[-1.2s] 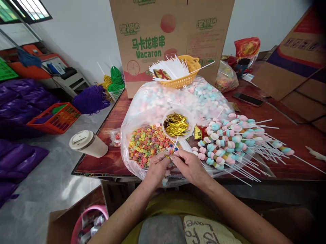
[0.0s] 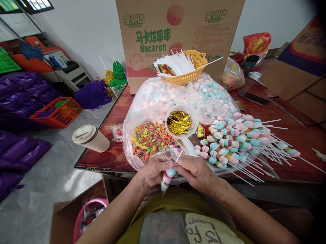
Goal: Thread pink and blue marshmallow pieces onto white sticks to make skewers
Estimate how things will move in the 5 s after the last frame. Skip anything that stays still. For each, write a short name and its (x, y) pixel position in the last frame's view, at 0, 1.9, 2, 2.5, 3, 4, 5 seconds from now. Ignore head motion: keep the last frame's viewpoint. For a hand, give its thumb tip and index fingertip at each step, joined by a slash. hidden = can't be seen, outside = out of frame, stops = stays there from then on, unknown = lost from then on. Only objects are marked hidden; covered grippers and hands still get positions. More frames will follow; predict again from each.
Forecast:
mostly pink marshmallow skewer: hidden hidden hidden hidden (229, 152) (202, 172) (199, 169)
clear printed candy wrapper: hidden (170, 155) (174, 154) (184, 162) (186, 156) (185, 173) (170, 163)
left hand: (175, 163)/(173, 170) (170, 147)/(169, 150) (172, 150)/(172, 153) (191, 168)/(185, 169) (183, 161)/(185, 161) (196, 185)/(188, 180) (165, 168)/(166, 161)

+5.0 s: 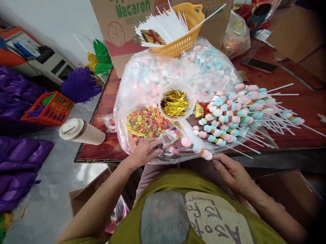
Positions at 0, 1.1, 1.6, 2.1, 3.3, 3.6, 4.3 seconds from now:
mostly pink marshmallow skewer: (198, 149) (197, 120) (219, 130) (226, 139) (204, 153) (198, 154) (190, 145)
clear printed candy wrapper: (168, 146) (182, 142) (182, 138) (186, 143) (185, 151) (190, 154) (187, 145)
left hand: (163, 152)/(163, 146) (184, 148)/(177, 151) (173, 145)/(184, 144) (176, 146)/(182, 145) (190, 163)/(188, 144) (198, 173)/(190, 159) (188, 154)/(191, 138)
right hand: (214, 162)/(211, 164) (191, 133)/(196, 144) (239, 145)/(229, 139) (262, 149)/(242, 140) (232, 159)/(217, 156) (217, 154)/(209, 155) (204, 144)/(206, 150)

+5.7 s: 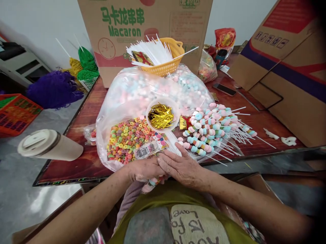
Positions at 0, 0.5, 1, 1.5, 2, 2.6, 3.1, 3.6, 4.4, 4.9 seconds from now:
mostly pink marshmallow skewer: (153, 182) (162, 159) (144, 155) (151, 145) (157, 147) (165, 148) (157, 169) (166, 143) (148, 149) (193, 151)
clear printed candy wrapper: (151, 184) (161, 160) (144, 158) (150, 149) (157, 150) (164, 151) (157, 174) (163, 146) (147, 147) (194, 147)
left hand: (171, 174)/(166, 181) (157, 158)/(161, 159) (151, 147)/(153, 152) (155, 140)/(154, 144) unknown
right hand: (172, 168)/(163, 164) (165, 148)/(167, 157) (166, 125)/(168, 124) (165, 131)/(157, 130) (165, 145)/(164, 144) (167, 149)/(163, 145) (161, 149)/(168, 156) (168, 146)/(169, 151) (153, 156)/(159, 162) (194, 161)/(190, 161)

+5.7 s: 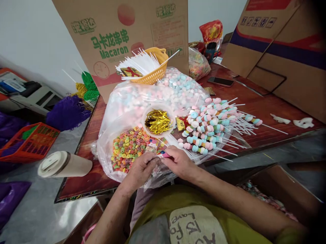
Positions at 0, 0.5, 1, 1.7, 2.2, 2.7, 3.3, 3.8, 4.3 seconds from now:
blue and pink marshmallow skewer: (200, 143) (200, 143) (201, 141) (192, 158) (194, 155) (192, 153) (190, 160) (195, 148) (197, 147)
clear printed candy wrapper: (157, 160) (160, 154) (166, 153) (166, 160) (165, 157) (163, 153) (163, 157) (167, 158) (164, 156)
left hand: (160, 159)/(160, 162) (159, 154)/(162, 155) (165, 157)/(167, 163) (160, 159)/(163, 158) (158, 158)/(161, 157) (155, 155)/(158, 157) (157, 157)/(159, 156) (159, 160)/(162, 162) (157, 157)/(159, 161)
right hand: (162, 156)/(163, 158) (164, 152)/(163, 154) (211, 146)/(212, 150) (220, 156)/(210, 156) (221, 156)/(212, 156) (217, 162)/(211, 158) (217, 164)/(208, 161) (219, 157)/(213, 153) (220, 160)/(213, 154)

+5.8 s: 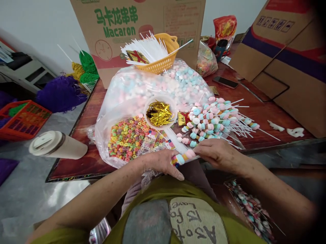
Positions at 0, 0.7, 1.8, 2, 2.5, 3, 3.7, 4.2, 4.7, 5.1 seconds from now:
blue and pink marshmallow skewer: (184, 157) (176, 159) (177, 161) (174, 163) (172, 156) (171, 156) (173, 154) (177, 154) (175, 156) (177, 151)
clear printed candy wrapper: (166, 165) (156, 166) (160, 167) (157, 171) (160, 159) (160, 158) (165, 154) (168, 155) (166, 158) (169, 153)
left hand: (181, 179)/(179, 166) (167, 182)/(172, 166) (180, 181)/(183, 157) (181, 178)/(188, 152) (161, 174)/(165, 162) (165, 171)/(165, 161) (172, 162)/(165, 152) (168, 153)/(166, 151) (175, 176)/(172, 156) (170, 156)/(168, 149)
right hand: (200, 154)/(196, 157) (196, 154)/(192, 156) (191, 159)/(189, 163) (189, 159)/(185, 163) (193, 150)/(189, 152) (193, 156)/(188, 157) (193, 156)/(187, 157) (195, 156)/(195, 162) (196, 156)/(191, 155) (197, 154)/(192, 155)

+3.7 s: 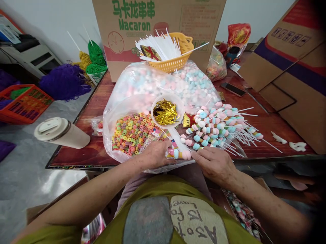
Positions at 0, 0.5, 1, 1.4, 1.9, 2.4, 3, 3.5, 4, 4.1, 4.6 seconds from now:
blue and pink marshmallow skewer: (178, 154) (181, 155) (180, 156) (181, 152) (179, 153) (177, 155) (177, 161) (178, 143) (165, 142) (163, 142) (163, 140)
clear printed candy wrapper: (169, 153) (172, 154) (170, 157) (173, 152) (166, 156) (170, 155) (164, 162) (169, 135) (155, 136) stops
left hand: (175, 162)/(169, 151) (173, 153)/(170, 150) (178, 175)/(177, 156) (174, 156)/(173, 148) (168, 174)/(167, 168) (174, 168)/(173, 162) (178, 178)/(184, 167) (156, 133)/(147, 127) (145, 117)/(151, 125) (142, 117)/(151, 126) (149, 120)/(156, 126)
right hand: (198, 158)/(192, 158) (200, 158)/(199, 164) (202, 158)/(196, 157) (202, 156)/(196, 157) (203, 154)/(196, 154) (198, 155)/(195, 158) (193, 159)/(191, 162) (185, 151)/(186, 159) (180, 154)/(176, 153) (179, 155)/(174, 154) (175, 153)/(172, 156)

